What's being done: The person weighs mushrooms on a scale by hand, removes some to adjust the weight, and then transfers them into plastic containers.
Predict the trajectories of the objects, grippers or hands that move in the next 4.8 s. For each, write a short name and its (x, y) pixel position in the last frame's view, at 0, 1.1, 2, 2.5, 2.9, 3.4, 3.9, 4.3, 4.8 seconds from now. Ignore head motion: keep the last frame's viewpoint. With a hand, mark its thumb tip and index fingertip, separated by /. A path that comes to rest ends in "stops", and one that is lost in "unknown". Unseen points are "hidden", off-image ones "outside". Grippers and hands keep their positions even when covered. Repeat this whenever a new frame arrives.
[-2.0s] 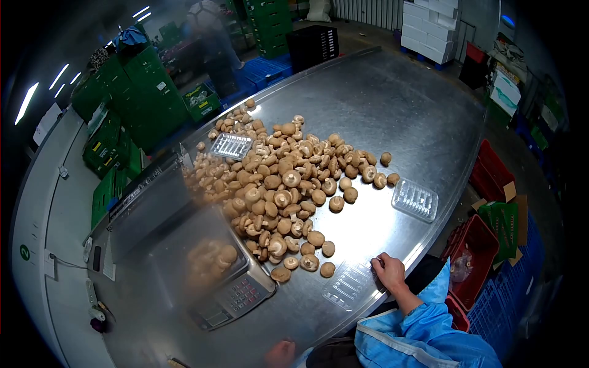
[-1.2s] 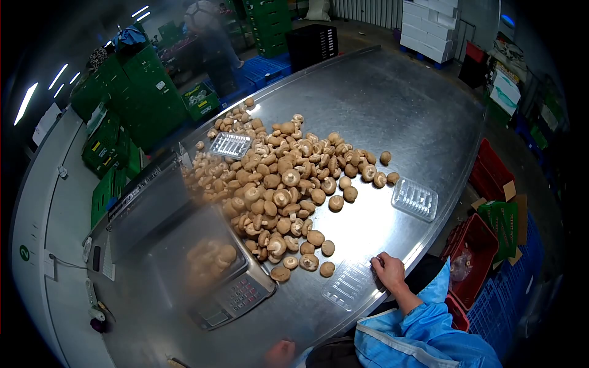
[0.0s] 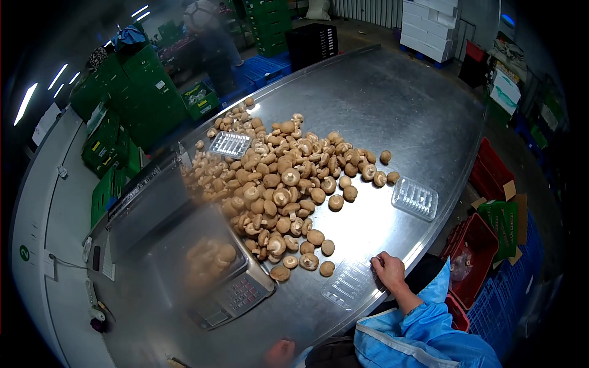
clear plastic tray: (346, 284) (346, 284) (346, 284) (346, 284) (346, 284) (346, 284) (339, 296) (329, 285) (293, 234)
left hand: (292, 343)/(291, 344) (293, 344)/(291, 344) (293, 344)/(291, 344) (292, 344)/(291, 344) (292, 344)/(291, 344) (291, 342)/(289, 345) (322, 315)/(323, 314) (310, 296)/(314, 295) (281, 251)/(279, 246)
right hand: (374, 260)/(378, 260) (374, 260)/(378, 260) (374, 260)/(378, 260) (374, 260)/(378, 260) (374, 260)/(378, 260) (373, 259)/(378, 260) (364, 274)/(365, 274) (351, 259)/(351, 261) (311, 212)/(313, 213)

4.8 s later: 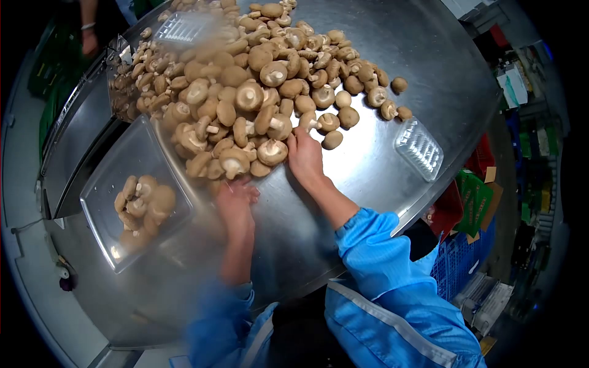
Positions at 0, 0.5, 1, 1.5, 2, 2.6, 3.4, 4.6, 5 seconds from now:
clear plastic tray: (260, 166) (277, 188) (292, 239) (291, 256) (291, 256) (291, 256) (291, 256) (228, 248) (136, 210)
brown mushroom with white stem: hidden hidden (305, 209) (308, 228) (308, 228) (308, 228) (301, 219) (328, 197) (328, 197)
left hand: (241, 187)/(239, 178) (253, 202)/(252, 193) (262, 252)/(259, 240) (255, 264)/(246, 247) (278, 256)/(280, 236) (252, 261)/(247, 246) (257, 264)/(252, 253) (201, 270)/(194, 257) (128, 238)/(122, 228)
right hand: (290, 134)/(292, 135) (320, 169)/(311, 162) (332, 239)/(328, 226) (338, 257)/(342, 235) (319, 274)/(314, 252) (321, 261)/(322, 236) (308, 217)/(307, 207) (270, 234)/(269, 216) (152, 204)/(158, 185)

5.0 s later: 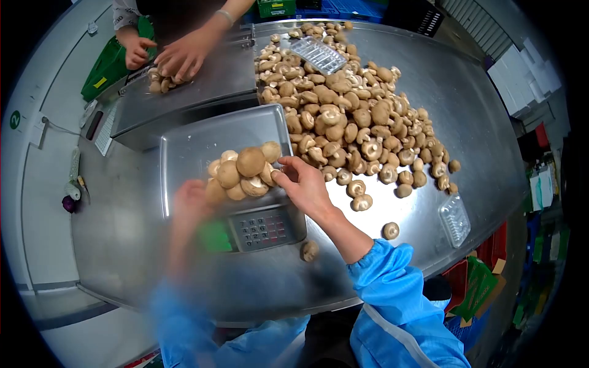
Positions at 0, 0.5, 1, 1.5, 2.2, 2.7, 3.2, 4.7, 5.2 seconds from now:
clear plastic tray: hidden hidden hidden hidden (474, 222) (461, 216) (461, 221) (366, 249) (359, 192)
brown mushroom with white stem: (310, 250) (310, 250) (308, 249) hidden hidden (352, 211) hidden hidden hidden
brown mushroom with white stem: (391, 231) (391, 231) (388, 230) (359, 257) (383, 246) (375, 205) hidden hidden hidden
left hand: (205, 196)/(204, 185) (174, 201)/(172, 194) (311, 269)/(316, 252) (342, 259)/(345, 253) (382, 228)/(379, 231) (362, 219)/(353, 194) (362, 238)/(362, 219) (331, 256)/(332, 252) (333, 202)/(331, 195)
right hand: (275, 175)/(281, 164) (346, 238)/(343, 234) (383, 242)/(389, 225) (353, 267)/(366, 245) (405, 241)/(412, 224) (447, 228)/(467, 210) (447, 228)/(467, 210) (389, 246)/(387, 232) (382, 193)/(377, 187)

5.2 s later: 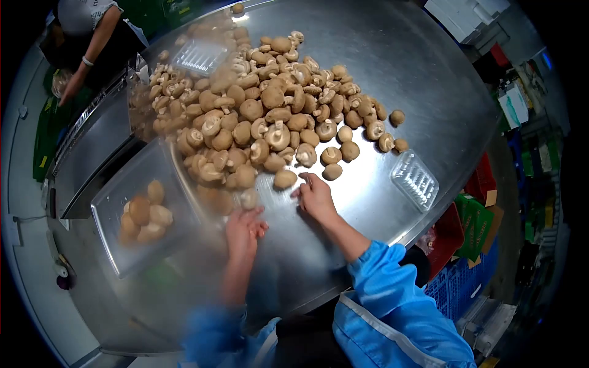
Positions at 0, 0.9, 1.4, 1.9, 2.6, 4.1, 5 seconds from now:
clear plastic tray: (270, 196) (283, 213) (293, 245) (298, 254) stops
left hand: (250, 213)/(250, 203) (262, 227)/(259, 218) (270, 267)/(267, 257) (271, 255)/(260, 233) (272, 257)/(265, 238) (291, 266)/(278, 247) (291, 275)/(288, 255)
right hand: (304, 185)/(298, 178) (328, 199)/(317, 190) (334, 243)/(330, 233) (332, 266)/(343, 247) (304, 274)/(313, 258) (310, 266)/(323, 239) (311, 261)/(317, 235)

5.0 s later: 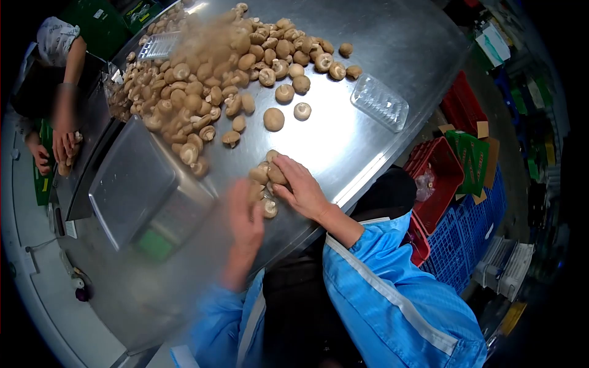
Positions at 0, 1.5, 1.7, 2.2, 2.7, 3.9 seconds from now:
clear plastic tray: (267, 184) (261, 193) (239, 195) (136, 194) stops
left hand: (260, 202)/(251, 180) (248, 222)/(243, 217) (223, 226)/(216, 221) (132, 224)/(129, 219) (114, 234)/(110, 230) (161, 199)/(156, 192)
right hand: (278, 186)/(277, 158) (282, 172)/(288, 155) (257, 171)/(264, 150) (143, 181)/(148, 161) (253, 136)/(255, 139) (377, 122)/(382, 87)

